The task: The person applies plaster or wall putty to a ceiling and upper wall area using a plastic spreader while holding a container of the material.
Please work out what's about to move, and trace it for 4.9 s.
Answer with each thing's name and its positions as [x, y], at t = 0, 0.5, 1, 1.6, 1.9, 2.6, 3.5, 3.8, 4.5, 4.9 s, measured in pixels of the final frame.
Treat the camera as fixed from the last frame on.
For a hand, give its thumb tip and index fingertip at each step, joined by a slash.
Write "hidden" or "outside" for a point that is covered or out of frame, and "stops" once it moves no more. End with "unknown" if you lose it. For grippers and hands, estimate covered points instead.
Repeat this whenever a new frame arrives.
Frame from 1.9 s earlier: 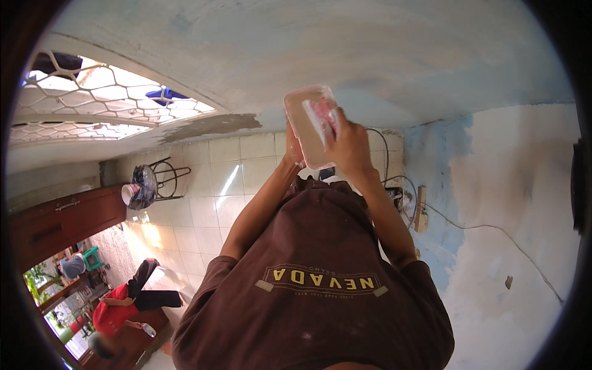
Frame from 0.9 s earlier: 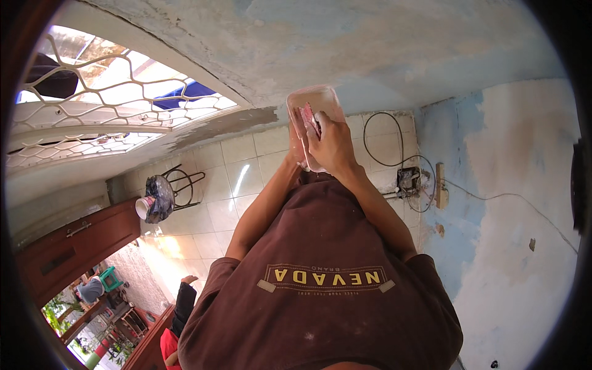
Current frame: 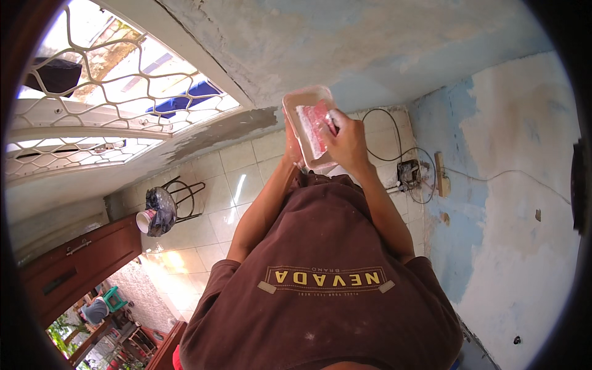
rectangular plastic putty container: [313, 127] [313, 137] [310, 143] [310, 142] [313, 146] stops
red plastic spreader: [314, 124] [310, 135] [320, 132] [312, 144] [327, 138] [316, 143] [320, 142] [314, 146] [332, 133] [311, 143]
left hand: [289, 111]/[319, 103] [284, 120]/[315, 108] [279, 126]/[312, 114] [281, 126]/[313, 116] [283, 128]/[315, 118] [286, 125]/[318, 117] [288, 125]/[321, 120] [284, 127]/[319, 121] [284, 128]/[316, 120] [283, 129]/[315, 118]
right hand: [321, 124]/[332, 126] [313, 142]/[319, 140] [325, 135]/[331, 132] [316, 147]/[324, 147] [334, 140]/[341, 140] [320, 145]/[329, 147] [322, 150]/[327, 146] [315, 153]/[322, 149] [336, 137]/[342, 136] [313, 151]/[318, 147]

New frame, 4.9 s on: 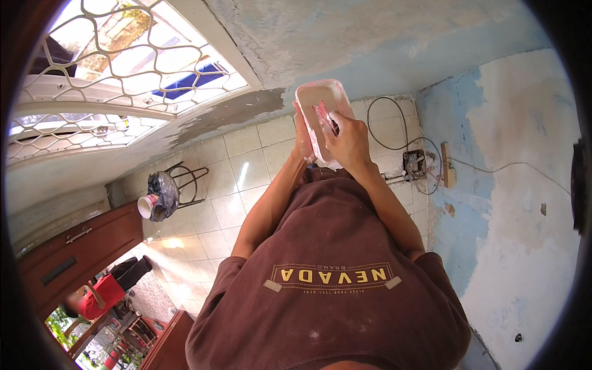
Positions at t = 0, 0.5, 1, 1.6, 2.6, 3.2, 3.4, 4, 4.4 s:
red plastic spreader: [323, 117] [331, 117] [334, 100] [324, 113] [323, 119] [328, 116] [339, 108] [320, 114] [315, 112]
left hand: [294, 103]/[326, 94] [293, 103]/[328, 96] [297, 103]/[327, 93] [297, 104]/[328, 97] [296, 102]/[325, 91] [296, 102]/[328, 93] [300, 101]/[329, 93] [304, 110]/[316, 98] [299, 107]/[318, 99]
right hand: [325, 124]/[330, 120] [339, 116]/[344, 113] [336, 106]/[341, 106] [326, 116]/[332, 112] [324, 124]/[329, 120] [333, 118]/[340, 116] [345, 112]/[351, 106] [322, 119]/[330, 120] [319, 118]/[328, 120]

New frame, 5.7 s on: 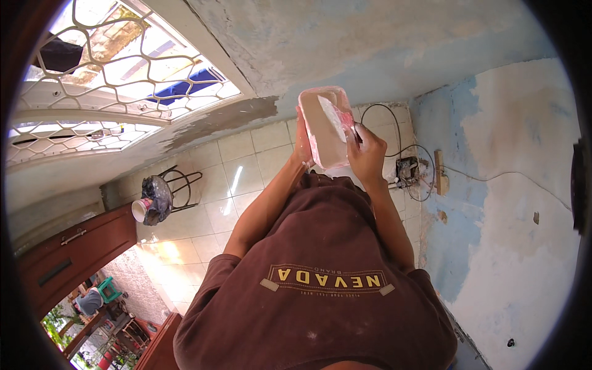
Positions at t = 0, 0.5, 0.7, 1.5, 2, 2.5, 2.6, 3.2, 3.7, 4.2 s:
rectangular plastic putty container: [327, 127] [320, 125] [321, 124] [326, 130] [330, 133] [330, 135] [329, 135] [325, 139] [326, 145] hidden
red plastic spreader: [339, 118] [344, 133] [342, 133] [342, 116] [345, 118] [340, 117] [340, 117] [341, 107] [350, 94] [360, 81]
left hand: [296, 106]/[336, 101] [291, 106]/[329, 100] [288, 107]/[322, 100] [294, 106]/[327, 100] [299, 109]/[330, 103] [299, 110]/[329, 101] [299, 110]/[329, 103] [295, 112]/[327, 105] [299, 118]/[329, 113] unknown
right hand: [350, 130]/[355, 131] [366, 137]/[362, 121] [365, 136]/[362, 120] [365, 117]/[364, 107] [361, 102]/[362, 98] [352, 94]/[360, 96] [353, 94]/[360, 96] [357, 90]/[364, 95] [368, 81]/[373, 89] [379, 73]/[385, 79]

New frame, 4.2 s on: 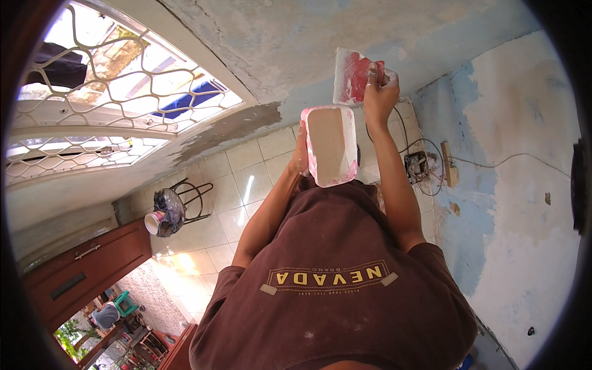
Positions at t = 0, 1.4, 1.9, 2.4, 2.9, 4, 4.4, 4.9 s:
rectangular plastic putty container: hidden [315, 130] [326, 134] [328, 135] [328, 136] [315, 119] stops
red plastic spreader: [354, 77] [339, 122] [340, 114] [339, 105] [344, 81] [338, 97] [328, 97] [316, 100]
right hand: [371, 66]/[378, 72] [361, 118]/[361, 105] [353, 93]/[356, 96] [352, 85]/[360, 88] [361, 70]/[367, 74] [343, 107]/[348, 122] [332, 110]/[335, 112] [319, 118]/[325, 120]

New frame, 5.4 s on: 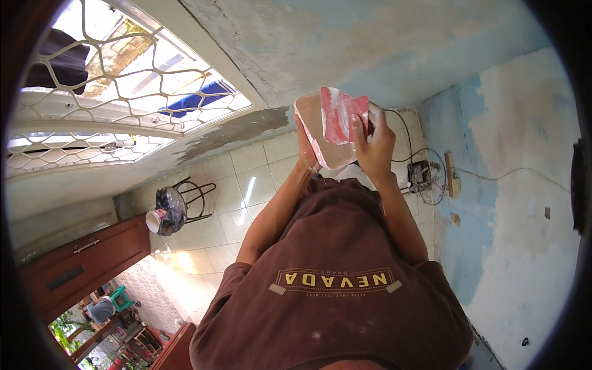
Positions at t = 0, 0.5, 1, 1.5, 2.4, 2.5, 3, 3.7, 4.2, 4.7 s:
rectangular plastic putty container: [326, 129] [324, 129] [347, 122] [384, 110] [378, 116] [381, 115] [381, 118] [387, 110] [381, 111] [370, 110]
red plastic spreader: [341, 115] [329, 123] [364, 114] [412, 110] [435, 49] [442, 51] [430, 48] [455, 51] [440, 39] [408, 39]
left hand: [294, 114]/[327, 102] [302, 115]/[326, 106] [321, 103]/[350, 96] [366, 92]/[384, 89] [361, 112]/[371, 101] [364, 113]/[372, 102] [365, 116]/[371, 103] [371, 108]/[378, 96] [366, 110]/[372, 97] [352, 109]/[359, 96]
right hand: [353, 117]/[360, 105] [334, 126]/[337, 114] [376, 120]/[380, 111] [423, 119]/[425, 113] [445, 52]/[442, 53] [450, 58]/[446, 58] [441, 52]/[438, 51] [463, 59]/[458, 58] [452, 45]/[444, 43] [424, 41]/[418, 39]

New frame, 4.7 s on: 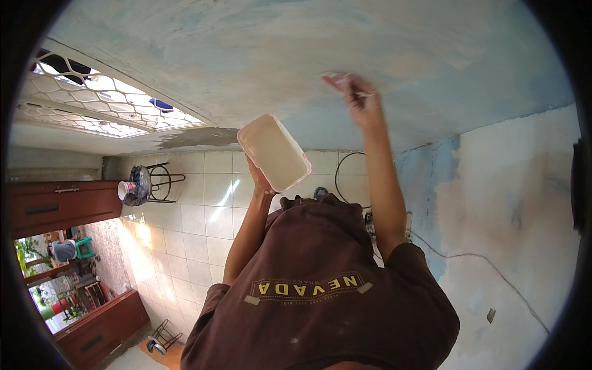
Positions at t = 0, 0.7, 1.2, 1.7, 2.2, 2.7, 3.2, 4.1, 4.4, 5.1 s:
rectangular plastic putty container: [274, 153] [256, 139] [253, 139] [253, 147] [268, 140] [261, 135] [268, 138] [276, 148] [291, 149] [287, 159]
red plastic spreader: [339, 82] [357, 61] [251, 138] [250, 145] [282, 147] [339, 111] [359, 114] [420, 76] [383, 127] [387, 123]
left hand: [251, 149]/[268, 137] [233, 130]/[252, 122] [232, 120]/[260, 118] [234, 124]/[261, 126] [245, 119]/[276, 122] [239, 121]/[263, 117] [243, 130]/[264, 120] [251, 142]/[271, 133] [265, 143]/[285, 133] [261, 156]/[280, 142]
right hand: [361, 85]/[353, 83] [383, 68]/[374, 67] [257, 142]/[267, 133] [251, 154]/[260, 152] [296, 158]/[300, 152] [350, 113]/[345, 111] [370, 109]/[363, 109] [434, 89]/[426, 78] [387, 120]/[388, 122] [389, 114]/[390, 115]

